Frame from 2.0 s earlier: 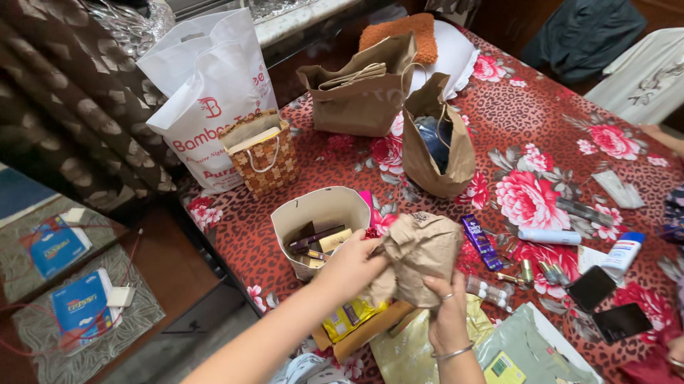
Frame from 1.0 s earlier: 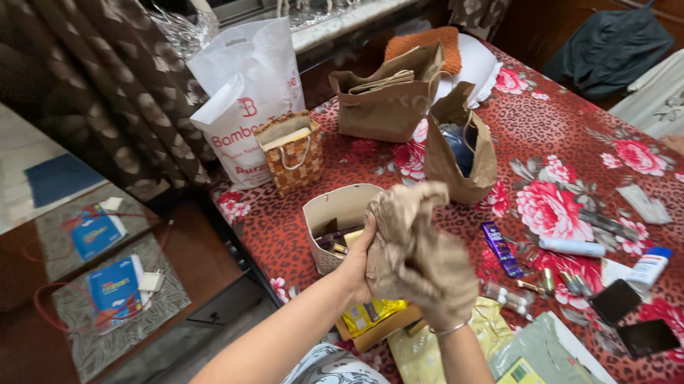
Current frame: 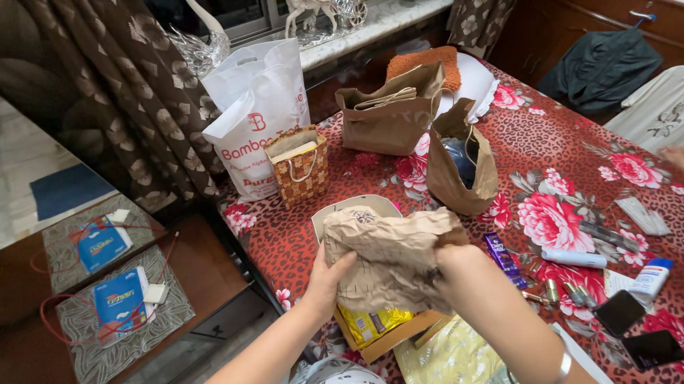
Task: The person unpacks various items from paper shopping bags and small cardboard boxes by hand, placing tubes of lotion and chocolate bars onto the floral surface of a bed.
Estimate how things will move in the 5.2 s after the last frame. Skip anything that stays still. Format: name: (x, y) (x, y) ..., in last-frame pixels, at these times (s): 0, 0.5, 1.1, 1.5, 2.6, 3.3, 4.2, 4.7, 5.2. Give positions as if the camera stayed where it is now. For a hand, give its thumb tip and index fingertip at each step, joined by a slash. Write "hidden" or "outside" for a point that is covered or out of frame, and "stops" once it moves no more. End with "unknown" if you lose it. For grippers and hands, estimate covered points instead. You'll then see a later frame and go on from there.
crumpled brown paper bag: (392, 258) (406, 263) (390, 257) (326, 255) (284, 220) (284, 220) (414, 232) (436, 246) (450, 272)
clear plastic chocolate box with gold label: hidden hidden hidden (437, 231) (352, 218) (360, 225) stops
white polka-dot gift bag: (347, 211) (347, 211) (347, 211) (347, 211) (343, 230) (357, 221) stops
small shiny red bow: hidden hidden hidden hidden (306, 223) hidden (343, 211) hidden hidden
left hand: (351, 254)/(347, 231) (360, 266)/(348, 233) (313, 228)/(322, 235) (270, 248)/(269, 233) (322, 241)/(323, 224) (319, 240)/(321, 207) (359, 223)/(356, 201) (413, 241)/(415, 220) (433, 280)/(440, 267)
right hand: (440, 278)/(435, 267) (401, 257)/(385, 242) (434, 237)/(436, 219) (481, 214)/(454, 204) (363, 236)/(347, 204) (342, 249)/(334, 227) (414, 231)/(416, 202) (434, 229)/(440, 219) (483, 238)/(471, 259)

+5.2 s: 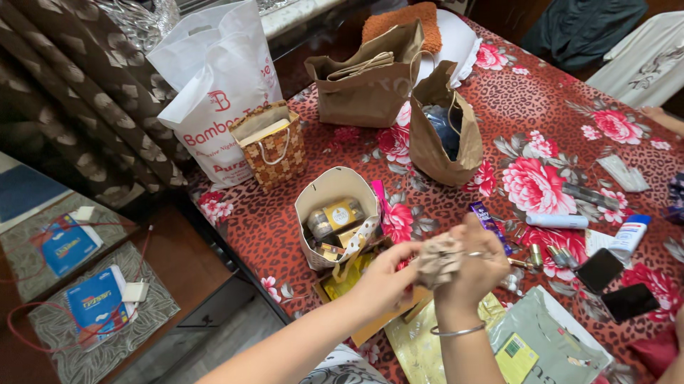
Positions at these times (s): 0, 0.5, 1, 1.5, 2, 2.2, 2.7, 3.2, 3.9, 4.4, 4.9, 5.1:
crumpled brown paper bag: (441, 259) (433, 248) (476, 262) (398, 211) (366, 217) (399, 189) (341, 151) hidden hidden hidden hidden hidden
clear plastic chocolate box with gold label: (335, 218) (335, 218) (335, 218) (335, 218) (335, 218) (335, 218) (335, 218) (335, 218) (310, 202) (329, 211) (345, 209) (331, 211)
small shiny red bow: hidden hidden (397, 255) (384, 220) (367, 175) (356, 171) (329, 159) (307, 213) (301, 229) (301, 230) (306, 245) (306, 244)
left hand: (423, 265)/(431, 251) (413, 256)/(417, 264) (385, 226)/(410, 230) (393, 212)/(407, 176) (368, 183)/(376, 149) (374, 188)/(359, 137) (361, 153)/(354, 118) (318, 217)/(313, 204) (305, 234)/(305, 200) (303, 235)/(302, 201) (307, 253)/(312, 217) (305, 253)/(311, 213)
right hand: (475, 218)/(463, 241) (416, 247)/(441, 228) (489, 249)/(486, 244) (415, 204)/(398, 198) (389, 180)/(393, 145) (391, 161)/(385, 172) (395, 144)/(368, 107) (357, 223)/(352, 213) (341, 223)/(318, 206) (370, 231)/(347, 208) (372, 236)/(363, 204) (358, 227)/(350, 198)

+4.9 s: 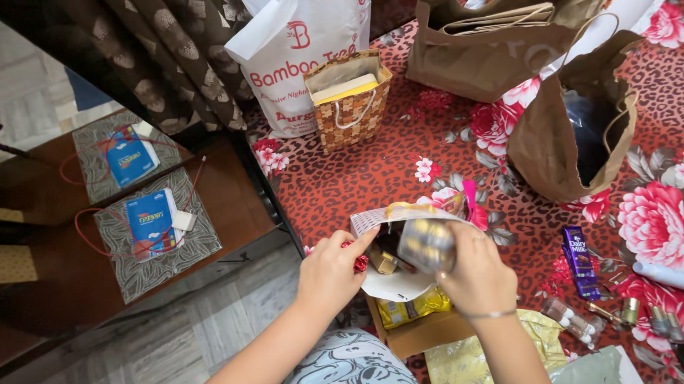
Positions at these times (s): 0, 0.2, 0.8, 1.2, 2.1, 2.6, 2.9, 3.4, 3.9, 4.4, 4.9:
clear plastic chocolate box with gold label: (426, 244) (404, 234) (377, 228) (393, 216) stops
white polka-dot gift bag: (401, 251) (403, 244) (417, 236) (418, 233) (421, 234) (429, 233) (424, 232) (415, 238) (405, 239) (406, 240) (407, 231)
small shiny red bow: (359, 261) (360, 258) (360, 244) (360, 239) (363, 229) (370, 224) (369, 224) (365, 230) (368, 228) (367, 225) (358, 224)
clear snack packet with pink top: (462, 201) (462, 201) (462, 201) (462, 201) (542, 244) stops
flat gold and red packet: hidden hidden (501, 311) (501, 311) (501, 311) (495, 310) (531, 322) (516, 296) (436, 213) (424, 203) (423, 200)
left hand: (358, 268)/(375, 229) (355, 267)/(374, 223) (360, 256)/(373, 210) (359, 254)/(373, 202) (366, 245)/(378, 192) (374, 236)/(384, 189) (373, 236)/(380, 189) (369, 242)/(376, 193) (366, 242)/(375, 193) stops
right hand: (443, 269)/(444, 226) (427, 250)/(427, 211) (389, 227)/(382, 207) (374, 267)/(373, 264) (543, 252)/(553, 247) (469, 318)/(478, 333) (514, 317)/(507, 330) (461, 266)/(479, 252) (428, 210)/(441, 199) (430, 204)/(436, 193) (417, 187)/(423, 183)

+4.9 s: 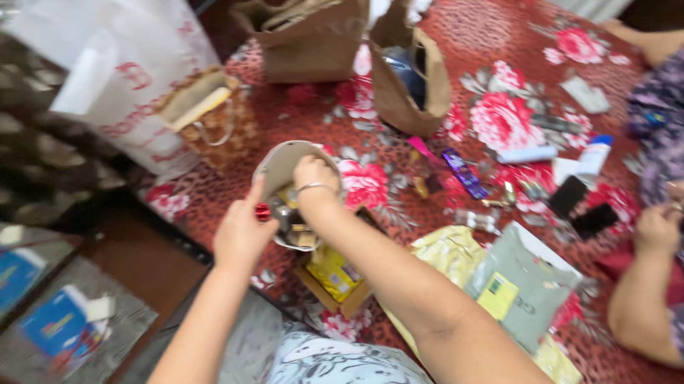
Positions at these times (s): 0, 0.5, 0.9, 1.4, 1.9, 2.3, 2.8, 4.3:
white polka-dot gift bag: (294, 194) (299, 195) (306, 195) (305, 195) (298, 193) (299, 198) (297, 198) (283, 217)
green and yellow packet: (497, 295) (505, 288) (470, 240) (293, 206) (283, 200) (229, 150) stops
left hand: (273, 224)/(261, 177) (278, 222)/(265, 173) (281, 221)/(267, 173) (265, 226)/(255, 179) (268, 223)/(256, 177) (273, 221)/(262, 176) (276, 212)/(262, 168) (256, 142)/(274, 146)
right hand: (309, 164)/(314, 158) (461, 282)/(505, 287) (473, 248)/(464, 237) (290, 212)/(298, 207) (280, 225)/(284, 217) (407, 235)/(411, 226) (442, 223)/(442, 218) (295, 172)/(281, 163)

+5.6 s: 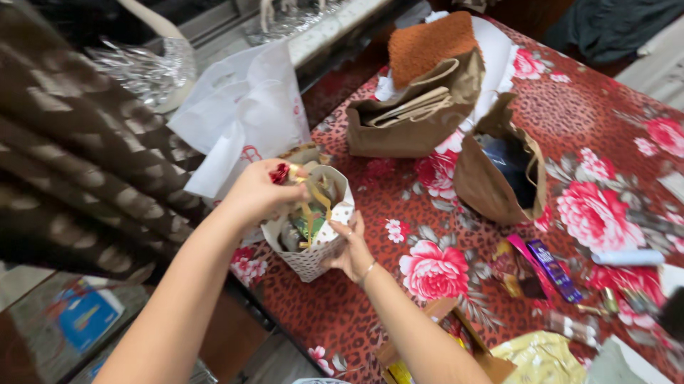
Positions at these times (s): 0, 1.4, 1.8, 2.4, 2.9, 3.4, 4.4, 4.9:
small shiny red bow: (279, 173) (404, 357) (396, 347) (370, 308) (375, 311) (384, 318) (402, 333) (390, 339)
clear snack packet with pink top: (520, 269) (520, 269) (520, 269) (520, 269) (537, 255) (440, 330) (429, 330) (427, 326)
small cardboard box: (438, 343) (438, 358) (427, 351) (419, 327) (424, 334) (410, 334) (425, 348) (432, 339)
left hand: (303, 194)/(305, 182) (406, 362)/(404, 348) (402, 356)/(395, 343) (389, 310)/(374, 308) (396, 311)/(374, 304) (397, 329)/(391, 297) (415, 345)/(413, 318) (402, 338)/(401, 321)
right hand: (336, 222)/(359, 211) (497, 366)/(493, 353) (476, 367)/(488, 325) (484, 318)/(484, 316) (545, 254)/(551, 261) (466, 330)/(459, 324) (404, 360)/(430, 314) (477, 348)/(487, 330)

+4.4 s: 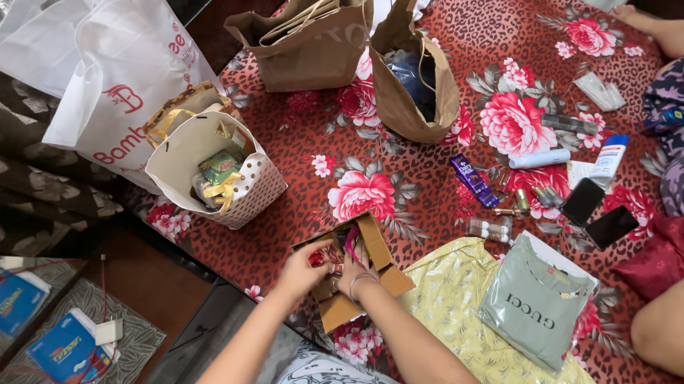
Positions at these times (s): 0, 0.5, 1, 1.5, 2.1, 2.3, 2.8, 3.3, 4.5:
small shiny red bow: (316, 258) (304, 265) (324, 262) (329, 262) (304, 263) (301, 261) (298, 263) (292, 268) (294, 250)
small cardboard box: (353, 271) (357, 261) (348, 265) (354, 254) (352, 248) (350, 248) (343, 254) (344, 255) (346, 250)
purple Dairy Milk chocolate bar: (473, 180) (473, 180) (473, 180) (475, 174) (477, 175) (473, 200) (357, 254) (318, 252) hidden
left hand: (329, 266)/(328, 243) (315, 263)/(314, 247) (323, 258)/(326, 247) (339, 265)/(330, 243) (311, 268)/(305, 235) (309, 269)/(305, 239) (307, 272)/(297, 238) (302, 275)/(292, 244) (313, 256)/(290, 215)
right hand: (326, 283)/(352, 238) (391, 261)/(400, 243) (373, 261)/(377, 239) (455, 186)/(475, 172) (479, 180)/(481, 172) (468, 207)/(467, 190) (365, 273)/(359, 248) (316, 281)/(318, 257) (370, 254)/(390, 221)

